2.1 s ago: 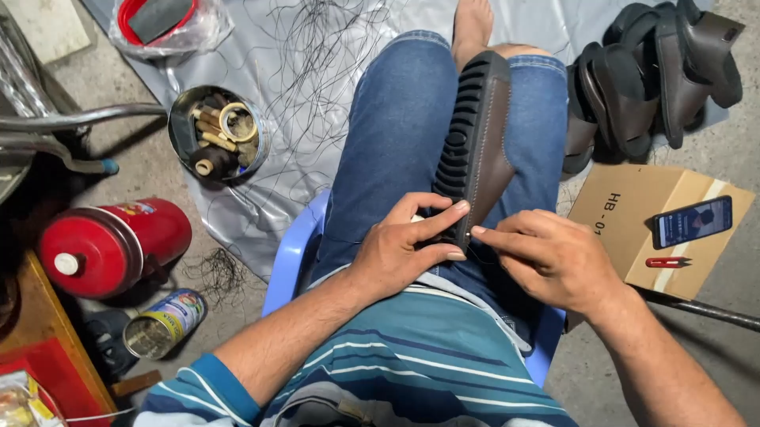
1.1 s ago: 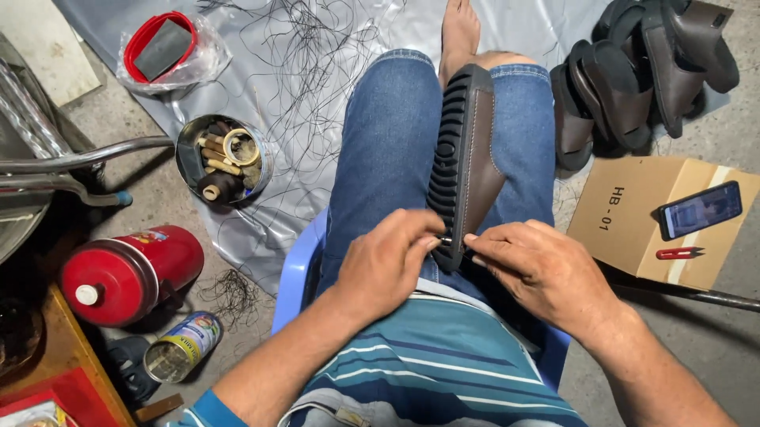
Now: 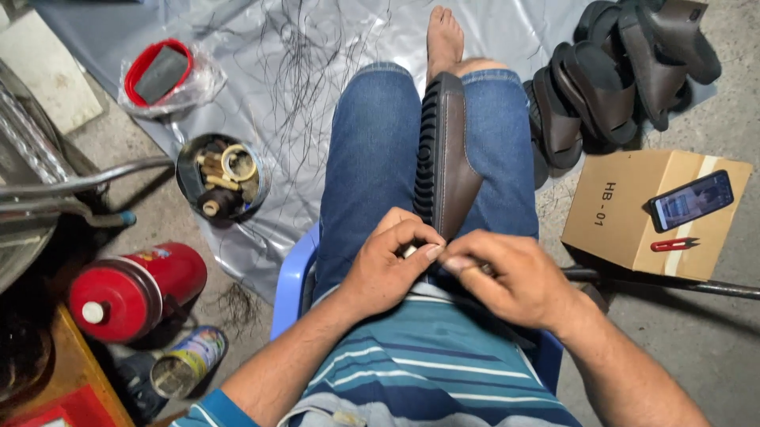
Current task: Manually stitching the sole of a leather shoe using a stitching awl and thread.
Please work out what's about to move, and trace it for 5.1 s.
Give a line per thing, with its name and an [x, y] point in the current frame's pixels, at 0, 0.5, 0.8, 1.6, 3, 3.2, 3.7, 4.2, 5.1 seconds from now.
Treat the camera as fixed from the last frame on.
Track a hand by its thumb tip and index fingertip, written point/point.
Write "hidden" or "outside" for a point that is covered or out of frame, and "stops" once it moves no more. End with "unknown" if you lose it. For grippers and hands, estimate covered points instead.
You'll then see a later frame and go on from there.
stitching awl with dark handle: [480, 266] [507, 250] [501, 246] [483, 235] [459, 237] [458, 239] [458, 237] [455, 240] [476, 235]
black stitching thread: [443, 254] [452, 260] [434, 279] [378, 341] hidden hidden hidden hidden hidden
left hand: [438, 249]/[442, 242] [428, 268]/[434, 262] [426, 270]/[434, 267] [401, 305]/[417, 317] [431, 259]/[431, 201] [430, 259]/[432, 202] [434, 257]/[437, 205] [426, 254]/[417, 199] [409, 251]/[452, 218]
right hand: [451, 266]/[438, 256] [470, 262]/[463, 263] [540, 240]/[528, 241] [457, 231]/[449, 225] [492, 249]/[449, 229] [490, 252]/[449, 228] [476, 246]/[451, 231] [459, 242]/[449, 233] [489, 268]/[451, 233]

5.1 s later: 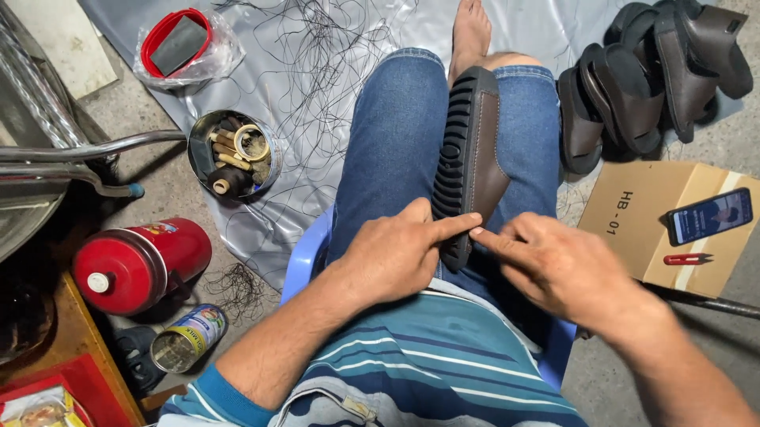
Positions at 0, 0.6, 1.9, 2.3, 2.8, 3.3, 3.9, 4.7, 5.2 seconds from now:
brown leather sandal with black ribbed sole: [470, 161] [475, 153] [479, 159] [484, 172] [481, 169] [477, 163] [472, 164] [476, 160] [474, 156]
stitching awl with dark handle: [501, 236] [518, 234] [520, 253] [513, 243] [503, 229] [502, 228] [501, 233] [485, 231] [483, 231]
black stitching thread: hidden [488, 233] [473, 260] [496, 244] hidden hidden hidden hidden hidden
left hand: [430, 246]/[477, 216] [480, 251]/[482, 227] [456, 259]/[465, 254] [460, 265]/[468, 257] [437, 271]/[447, 275] [444, 243]/[450, 223] [368, 194]/[372, 171] [453, 250]/[462, 189] [452, 250]/[460, 192]
right hand: [508, 270]/[473, 231] [544, 249]/[502, 214] [484, 266]/[484, 267] outside/[679, 157] [493, 230]/[482, 215] [479, 222]/[471, 215] [529, 250]/[493, 223] [515, 243]/[473, 220] [514, 243]/[473, 220]

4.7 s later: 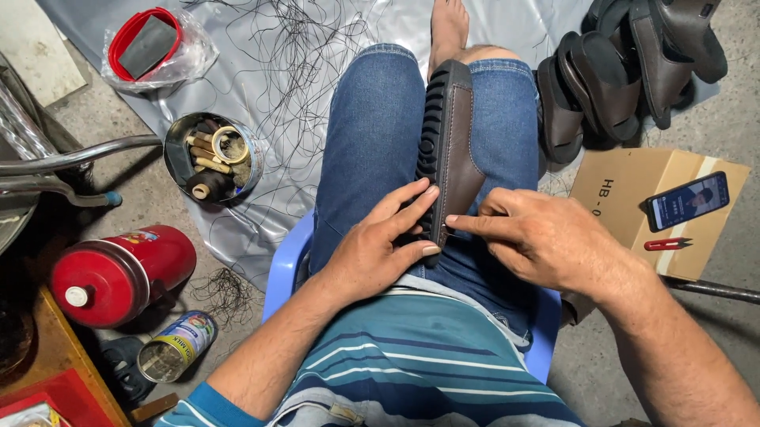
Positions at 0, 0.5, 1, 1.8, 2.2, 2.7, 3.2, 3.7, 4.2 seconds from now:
stitching awl with dark handle: [461, 230] [459, 230] [456, 232] [451, 235] [456, 243] [479, 248] [505, 253] [455, 241] hidden
black stitching thread: hidden hidden hidden hidden [432, 258] [450, 251] [466, 245] stops
left hand: [430, 251]/[435, 190] [429, 251]/[434, 193] [439, 251]/[441, 196] [414, 248]/[424, 219] [425, 266]/[436, 255] [411, 252]/[454, 214] [450, 244]/[458, 237] [439, 263]/[447, 251] [419, 253]/[437, 227]
right hand: [491, 242]/[449, 220] [490, 242]/[448, 220] [478, 251]/[452, 220] [459, 245]/[450, 237] [465, 247]/[453, 242] [507, 272]/[464, 233] [478, 265]/[479, 197] [457, 250]/[461, 250] [521, 216]/[526, 219]

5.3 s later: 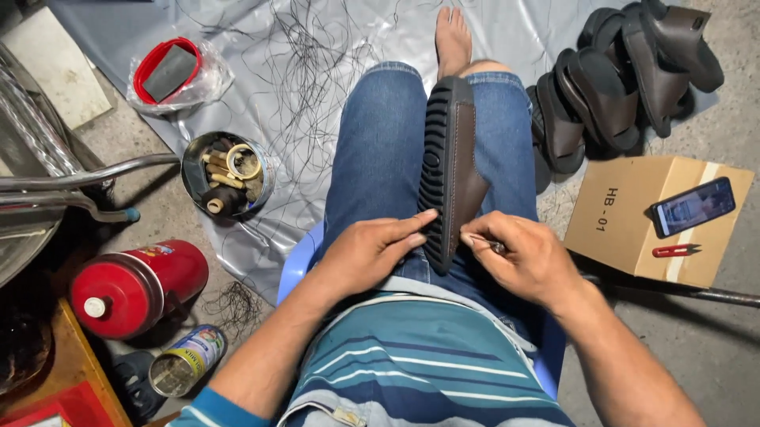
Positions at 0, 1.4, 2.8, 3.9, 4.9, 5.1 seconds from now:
stitching awl with dark handle: [492, 246] [469, 235] [457, 231] [504, 229] [498, 247] [709, 205]
black stitching thread: [463, 241] hidden hidden [474, 225] [459, 243] [461, 244]
left hand: [420, 242]/[435, 213] [443, 249]/[443, 190] [388, 271]/[393, 265] [465, 255]/[470, 207] [444, 259]/[447, 254] [435, 260]/[448, 252]
right hand: [469, 241]/[469, 236] [492, 249]/[458, 224] [470, 240]/[459, 231] [538, 250]/[492, 212] [474, 253]/[479, 252] outside/[749, 167]

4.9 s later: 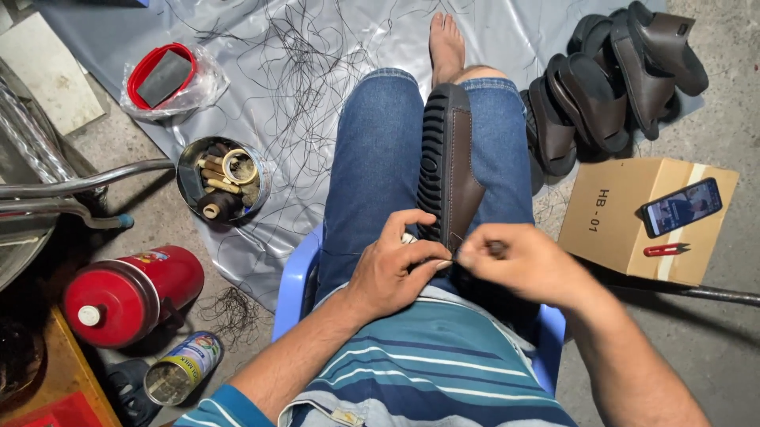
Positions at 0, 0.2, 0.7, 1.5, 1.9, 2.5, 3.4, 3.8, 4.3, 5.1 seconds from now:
stitching awl with dark handle: [494, 249] [694, 205] [499, 240] [500, 242] [496, 237] [499, 233] [489, 233] [490, 231] [499, 250] [472, 233]
black stitching thread: [456, 246] [458, 246] [461, 247] [467, 250] [465, 244] [462, 231] hidden hidden hidden hidden
left hand: [441, 261]/[445, 256] [433, 263]/[446, 255] [440, 235]/[444, 208] [410, 242]/[419, 227] [420, 241]/[425, 220] [436, 235]/[438, 225] [422, 284]/[433, 290] [443, 269]/[437, 218] [358, 229]/[380, 235] [435, 246]/[437, 188]
right hand: [471, 255]/[476, 254] [752, 139]/[730, 169] [469, 234]/[464, 212] [471, 238]/[466, 235] [464, 229]/[461, 225] [470, 230]/[466, 223] [457, 222]/[454, 219] [459, 220]/[456, 218] [475, 259]/[464, 229] [495, 236]/[455, 220]

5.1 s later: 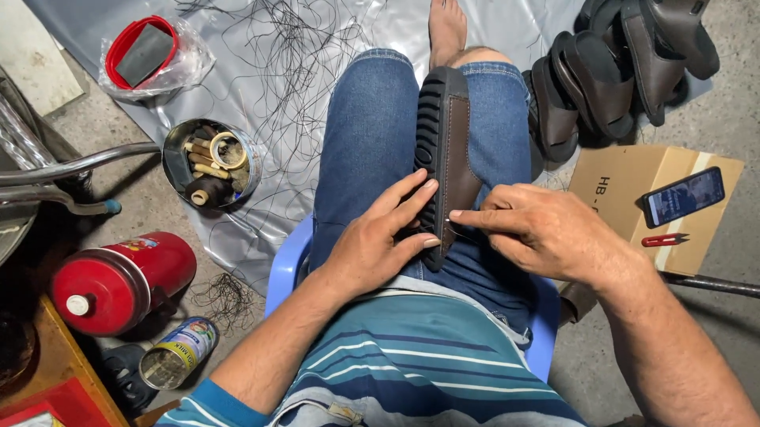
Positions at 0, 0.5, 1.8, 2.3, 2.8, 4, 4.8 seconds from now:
stitching awl with dark handle: [470, 229] [469, 229] hidden [449, 235] [450, 233] [533, 227] [472, 270]
black stitching thread: hidden hidden hidden hidden [409, 230] [474, 216] [450, 260]
left hand: [431, 242]/[434, 182] [431, 244]/[434, 186] [388, 251]/[395, 249] [399, 226]/[402, 200] [406, 238]/[417, 185] [413, 231]/[446, 197] [441, 249]/[447, 246]
right hand: [494, 232]/[453, 215] [494, 234]/[451, 214] [471, 233]/[461, 226] [469, 242]/[445, 231] [472, 245]/[444, 220] [549, 251]/[510, 206] [458, 272]/[461, 268]

